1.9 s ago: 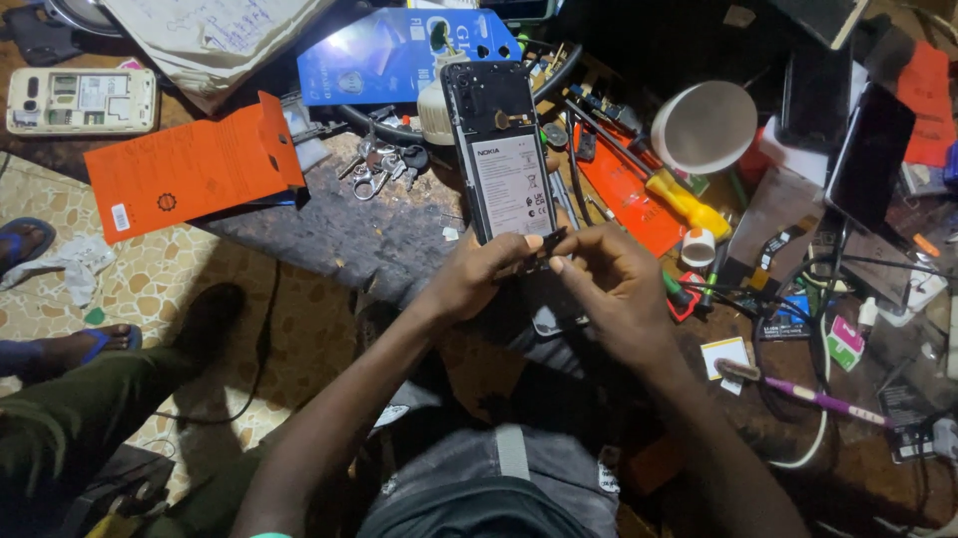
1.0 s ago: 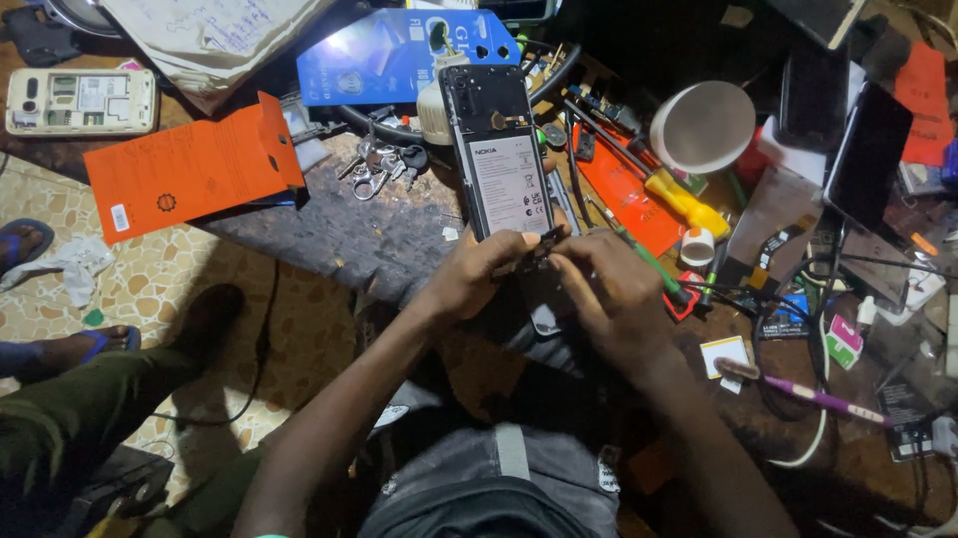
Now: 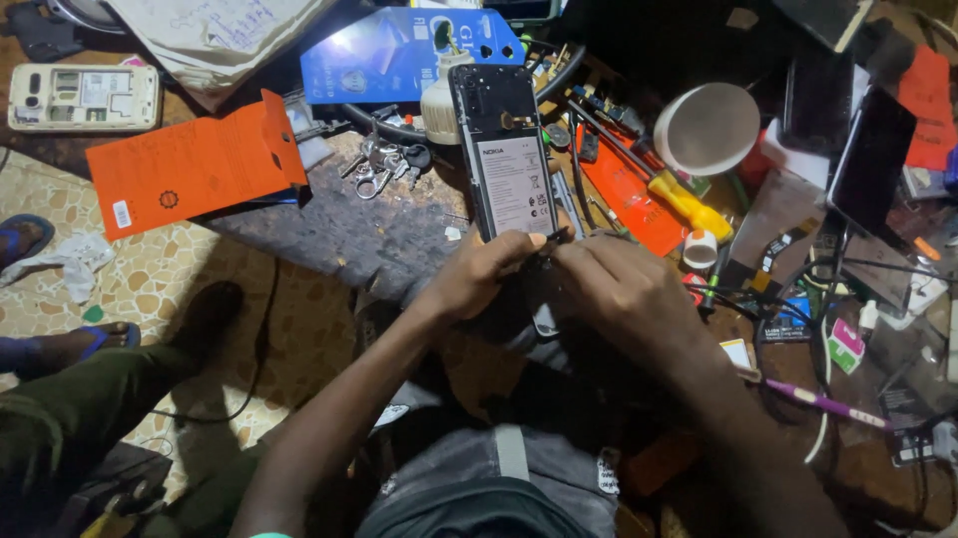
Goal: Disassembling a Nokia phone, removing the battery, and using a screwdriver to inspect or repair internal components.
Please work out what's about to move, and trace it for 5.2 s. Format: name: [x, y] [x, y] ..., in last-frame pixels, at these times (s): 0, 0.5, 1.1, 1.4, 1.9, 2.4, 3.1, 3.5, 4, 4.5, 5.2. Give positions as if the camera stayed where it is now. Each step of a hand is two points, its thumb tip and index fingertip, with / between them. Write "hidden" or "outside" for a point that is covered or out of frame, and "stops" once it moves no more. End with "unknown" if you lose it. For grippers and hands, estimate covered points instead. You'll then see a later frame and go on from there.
black Nokia smartphone with exposed battery: [506, 166] [497, 163] [527, 187] [560, 226] [560, 328] [564, 294] [553, 296] [556, 295] [565, 296] stops
left hand: [539, 241]/[564, 220] [534, 244]/[556, 197] [590, 266]/[589, 240] [539, 298]/[540, 263] [531, 242]/[601, 261] [602, 183]/[623, 217] [594, 203]/[597, 252] [593, 196]/[606, 252] [594, 197]/[616, 229] [592, 198]/[617, 237] [608, 194]/[628, 239]
right hand: [555, 267]/[555, 257] [594, 252]/[599, 241] [612, 260]/[591, 219] [651, 241]/[621, 210] [626, 277]/[585, 268] [617, 236]/[609, 198] [615, 224]/[609, 198] [613, 231]/[604, 221] [607, 223]/[602, 221] stops

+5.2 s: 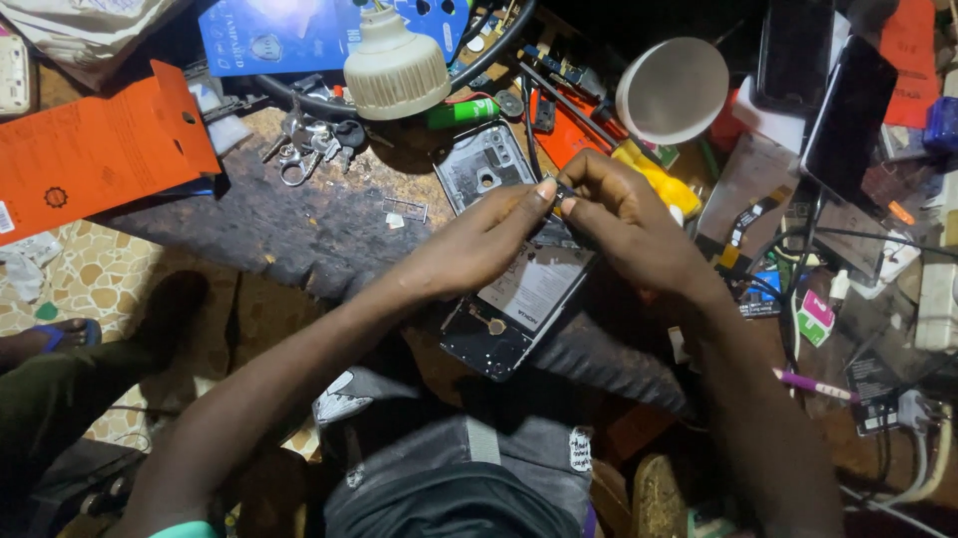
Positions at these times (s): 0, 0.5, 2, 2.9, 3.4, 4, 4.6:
left hand: [556, 173]/[584, 220] [557, 188]/[584, 218] [560, 188]/[581, 224] [542, 195]/[558, 229] [548, 195]/[556, 228] stops

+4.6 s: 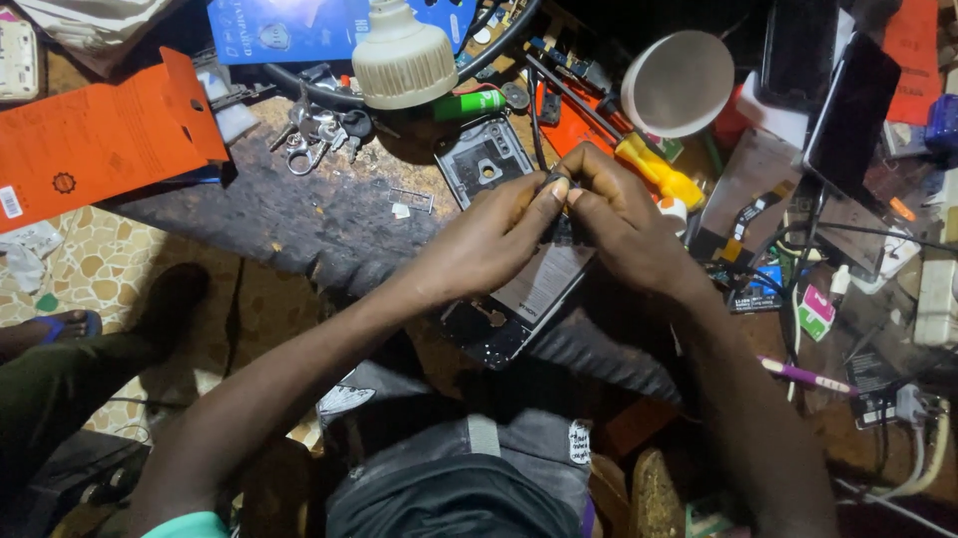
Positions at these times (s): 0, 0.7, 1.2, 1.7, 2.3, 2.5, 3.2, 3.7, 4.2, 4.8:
black Nokia smartphone with exposed battery: [527, 275] [526, 275] [529, 276] [514, 282] [515, 195] [497, 199] [452, 168] [459, 172] [472, 179] [464, 174]
left hand: [556, 180]/[561, 215] [553, 188]/[561, 224] [555, 188]/[562, 224] [547, 154]/[583, 199] [506, 267]/[511, 221] [560, 265]/[539, 122] [466, 207]/[507, 138] [463, 199]/[478, 193] [481, 208]/[525, 157] [469, 179]/[517, 144]
right hand: [569, 200]/[550, 195] [562, 210]/[546, 198] [568, 208]/[549, 197] [562, 194]/[546, 191] [615, 148]/[598, 159] [600, 158]/[594, 163] [529, 301]/[543, 159] [556, 247]/[523, 198] [552, 242]/[546, 219] [553, 281]/[545, 237]

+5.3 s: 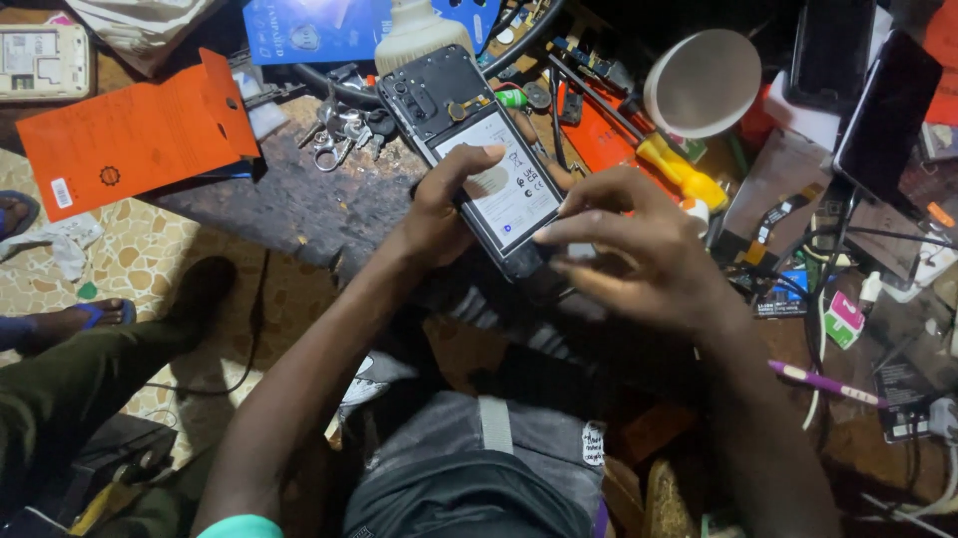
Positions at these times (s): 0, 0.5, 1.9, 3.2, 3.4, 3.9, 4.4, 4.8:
black Nokia smartphone with exposed battery: [482, 166] [479, 139] [522, 75] [614, 116] [616, 105] [583, 78] [609, 97] [612, 98]
left hand: [497, 152]/[521, 176] [491, 101]/[537, 126] [601, 150]/[462, 50] [622, 223]/[589, 95] [628, 221]/[582, 75] [605, 184]/[537, 56] [606, 214]/[562, 55] [608, 220]/[559, 55]
right hand: [557, 265]/[544, 233] [527, 235]/[538, 220] [589, 171]/[595, 175] [661, 136]/[618, 139] [663, 132]/[616, 114] [609, 156]/[580, 136] [600, 161]/[603, 114] [624, 146]/[609, 108]

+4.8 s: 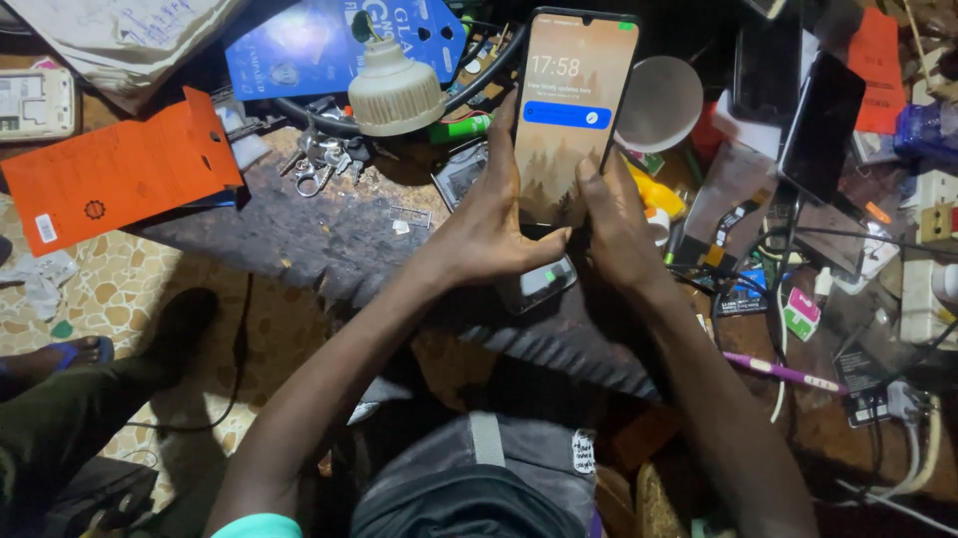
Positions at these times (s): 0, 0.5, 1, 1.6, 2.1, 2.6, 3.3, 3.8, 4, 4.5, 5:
black Nokia smartphone with exposed battery: [570, 120] [571, 120] [566, 118] [596, 145] [585, 135] [594, 145] [594, 139] [577, 122] [584, 130] [594, 139] [594, 139]
left hand: [574, 230]/[520, 84] [578, 226]/[522, 81] [580, 228]/[516, 85] [579, 236]/[548, 106] [577, 233]/[532, 95] [579, 229]/[547, 103] [577, 228]/[546, 89] [565, 222]/[529, 80] [582, 229]/[536, 84] [563, 194]/[552, 91] [531, 193]/[557, 89]
right hand: [584, 162]/[571, 128] [586, 165]/[568, 137] [563, 178]/[559, 134] [622, 119]/[608, 110] [582, 155]/[578, 138] [581, 180]/[583, 144] [568, 181]/[572, 150] [561, 199]/[567, 137] [617, 138]/[601, 144] [559, 200]/[583, 136] [615, 148]/[598, 124]

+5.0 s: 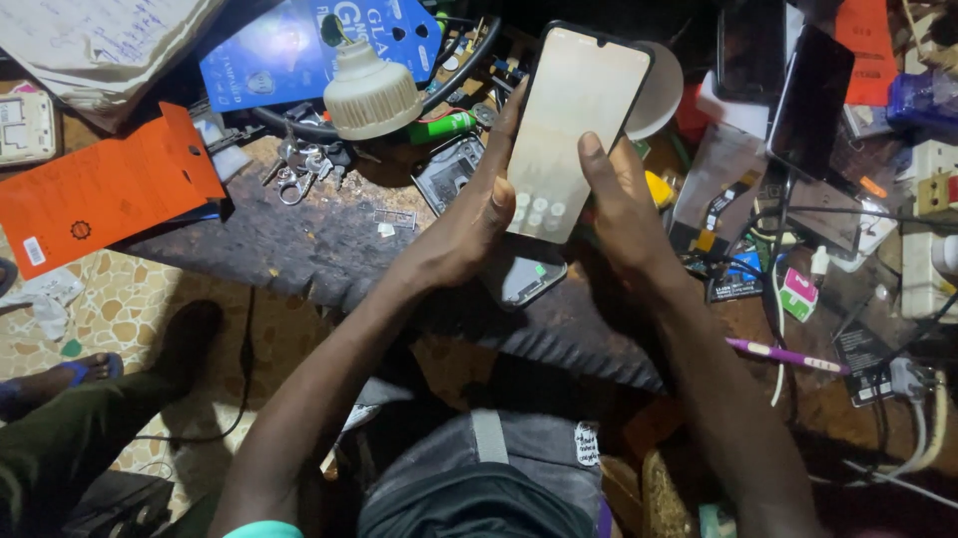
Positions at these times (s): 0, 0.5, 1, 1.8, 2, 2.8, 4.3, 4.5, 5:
left hand: [500, 190]/[528, 82] [527, 198]/[525, 87] [578, 258]/[511, 91] [576, 242]/[492, 86] [581, 262]/[504, 98] [579, 250]/[491, 84] [577, 243]/[496, 87] [581, 253]/[500, 87] [576, 246]/[493, 87]
right hand: [591, 139]/[577, 115] [577, 163]/[582, 125] [574, 155]/[577, 121] [545, 173]/[563, 118] [540, 161]/[563, 118] [546, 186]/[570, 114] [556, 227]/[580, 111] stops

